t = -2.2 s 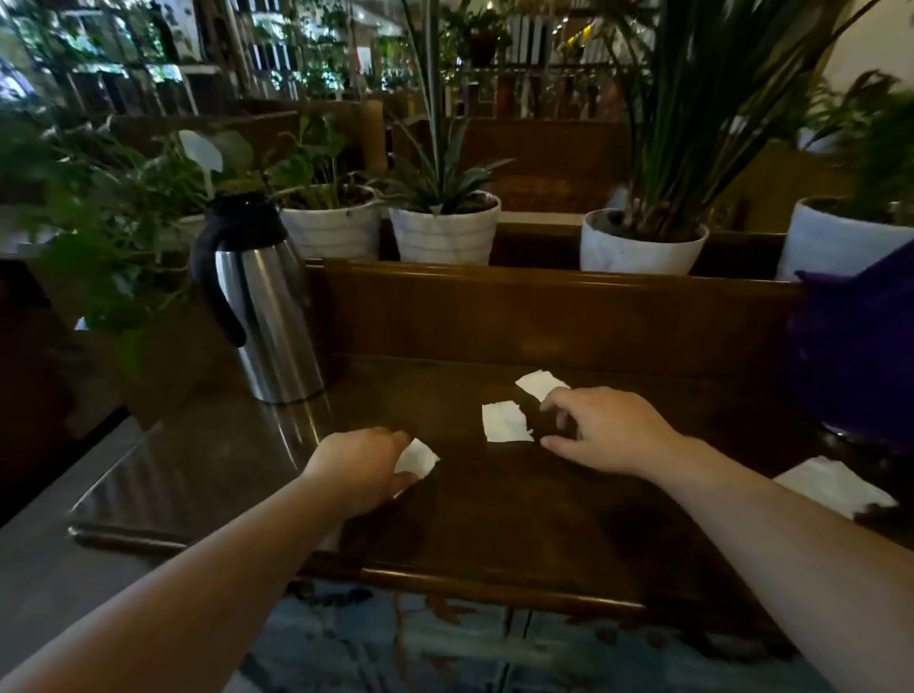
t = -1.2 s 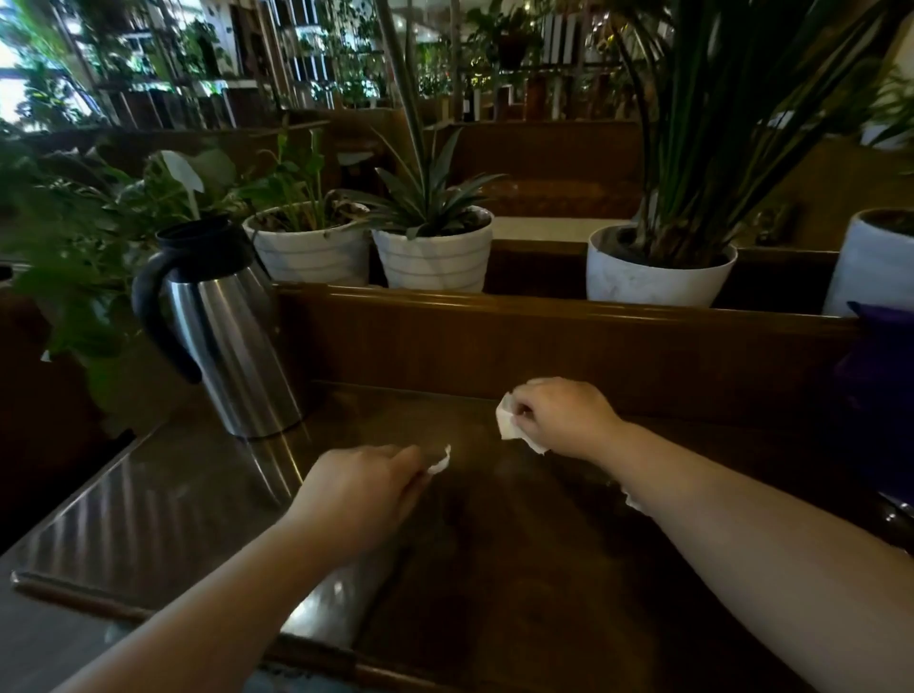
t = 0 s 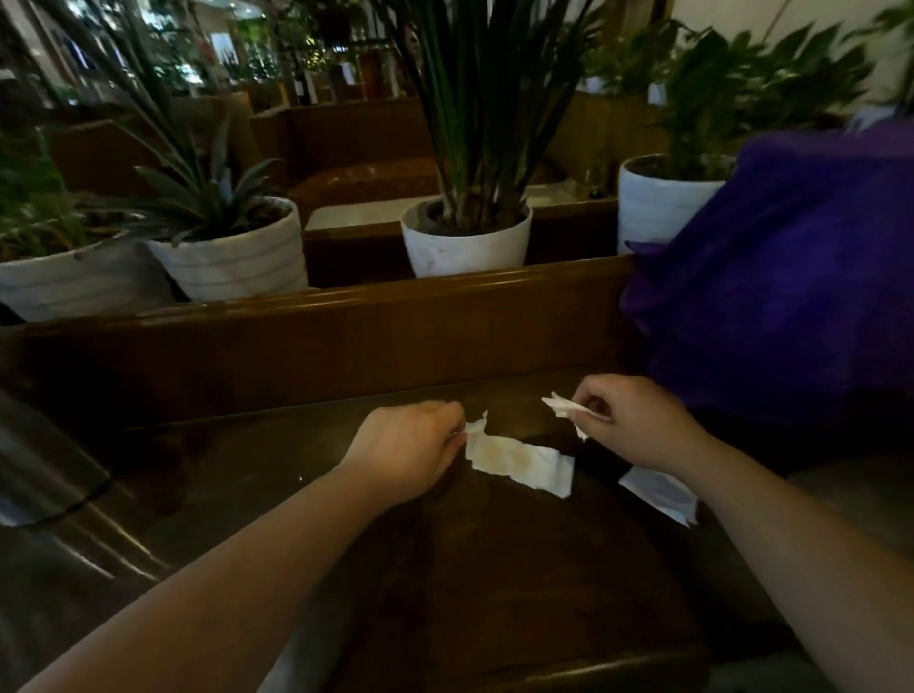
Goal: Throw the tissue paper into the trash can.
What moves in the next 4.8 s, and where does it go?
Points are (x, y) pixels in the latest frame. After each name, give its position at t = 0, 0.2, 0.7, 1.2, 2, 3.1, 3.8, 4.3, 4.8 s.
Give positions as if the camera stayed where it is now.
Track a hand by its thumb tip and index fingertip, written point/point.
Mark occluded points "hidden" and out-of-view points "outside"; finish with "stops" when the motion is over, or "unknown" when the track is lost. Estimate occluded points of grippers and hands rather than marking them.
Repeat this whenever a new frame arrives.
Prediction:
small white tissue scrap: (476, 424) (492, 424) (490, 416) (549, 398) (605, 464) outside outside hidden hidden
square white tissue scrap: (567, 409) (597, 414) (613, 416) (669, 451) (698, 505) outside outside outside outside
long white tissue strip: (521, 463) (521, 463) (521, 451) (563, 420) (623, 493) outside outside outside outside
large folded white tissue: (661, 493) (661, 493) (661, 493) (668, 485) (711, 521) outside outside outside outside
left hand: (469, 428)/(469, 422) (486, 427)/(483, 420) (499, 420)/(492, 412) (556, 401)/(544, 410) (612, 478)/(597, 476) outside outside outside outside
right hand: (566, 413)/(567, 415) (595, 418)/(598, 419) (613, 421)/(616, 424) (673, 455)/(674, 452) (700, 513)/(714, 509) outside outside outside outside

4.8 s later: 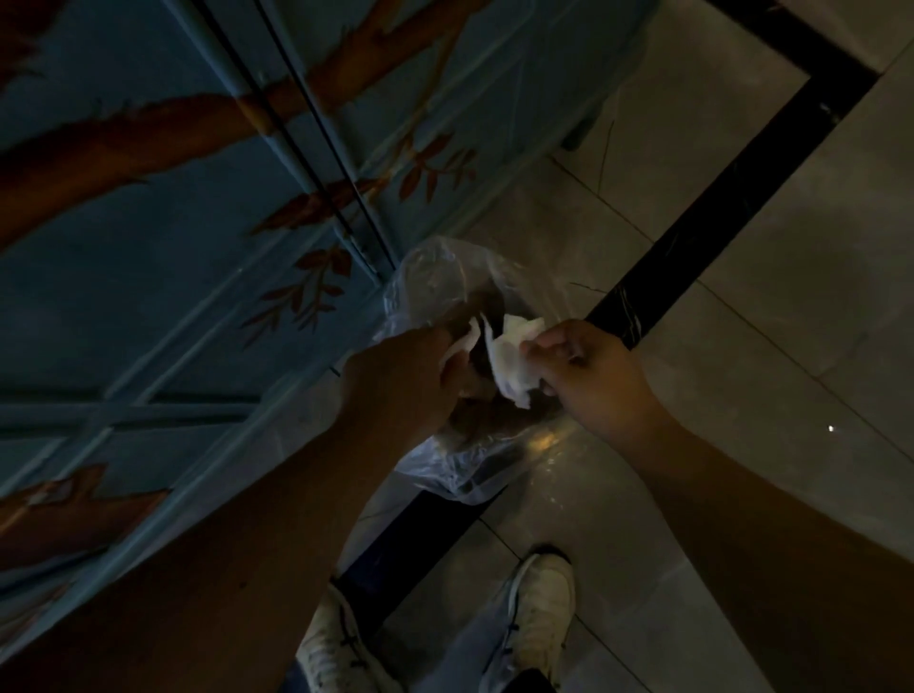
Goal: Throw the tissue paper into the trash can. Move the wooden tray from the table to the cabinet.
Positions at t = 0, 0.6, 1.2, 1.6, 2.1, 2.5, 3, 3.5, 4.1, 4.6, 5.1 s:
long white tissue strip: (463, 342) (492, 355) hidden hidden hidden hidden hidden hidden hidden hidden hidden
left hand: (464, 347)/(452, 345) (497, 382)/(481, 347) (615, 293)/(598, 146) unknown
right hand: (523, 343)/(533, 355) (526, 364)/(536, 356) (640, 365)/(670, 226) unknown

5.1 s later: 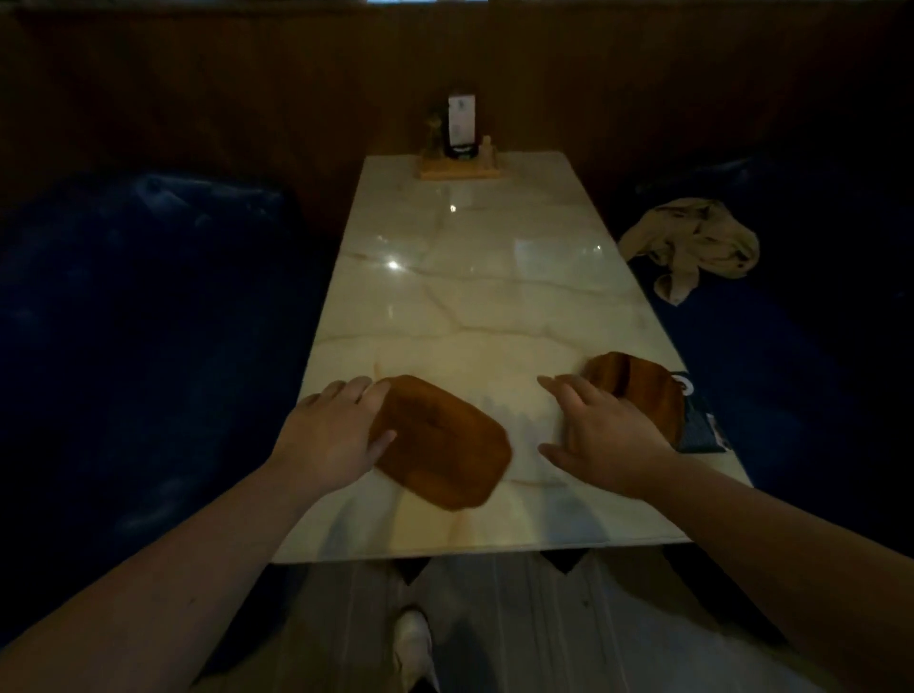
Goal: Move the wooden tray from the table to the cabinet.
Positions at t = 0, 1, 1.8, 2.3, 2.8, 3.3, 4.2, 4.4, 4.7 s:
plain wooden tray: (438, 442) (425, 435) (535, 408) (606, 394) (628, 409) (640, 414) (629, 418) (610, 414) (560, 390)
dark-striped wooden tray: (633, 400) (633, 400) (633, 400) (633, 400) (633, 400) (642, 429) (662, 490) (642, 510) (601, 554)
left hand: (398, 426)/(386, 376) (374, 396)/(367, 407) (451, 399)/(446, 404) (532, 417)/(530, 432) (589, 457)/(595, 466) (611, 468)/(622, 488) (603, 465)/(596, 475) (562, 445)/(551, 457) (495, 410)/(473, 420)
right hand: (538, 443)/(542, 371) (494, 452)/(500, 455) (617, 389)/(612, 390) (648, 348)/(641, 342) (634, 348)/(624, 346) (640, 350)/(627, 348) (628, 357)/(629, 354) (627, 356)/(631, 362) (597, 339)/(590, 348)

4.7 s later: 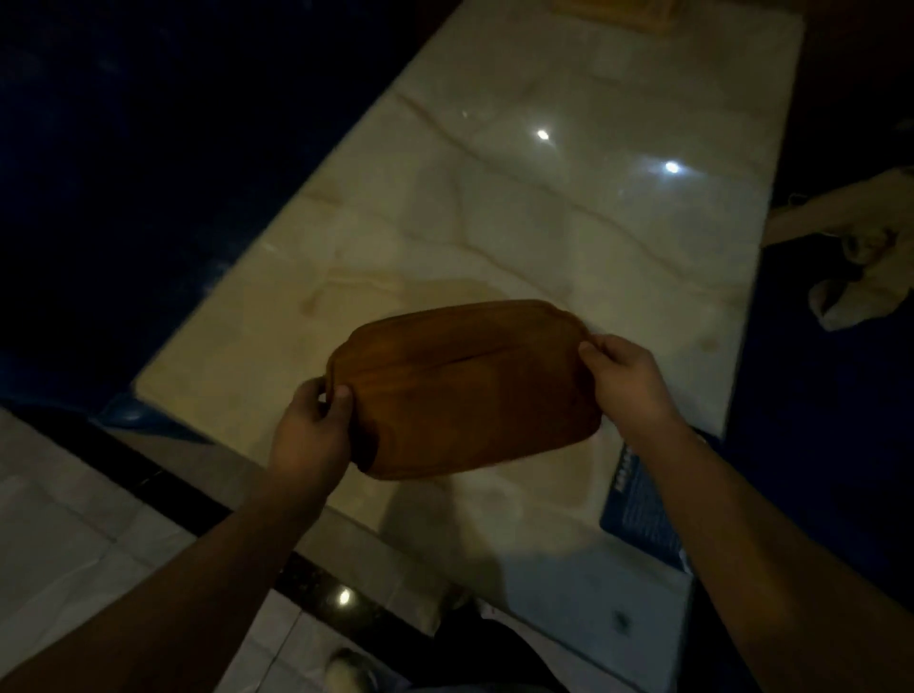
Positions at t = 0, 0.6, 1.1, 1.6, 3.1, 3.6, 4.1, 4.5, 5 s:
plain wooden tray: (464, 389) outside hidden hidden hidden hidden hidden hidden hidden
dark-striped wooden tray: (331, 622) outside hidden hidden hidden hidden hidden hidden hidden
left hand: (344, 377)/(335, 372) outside unknown
right hand: (580, 341)/(564, 348) outside unknown

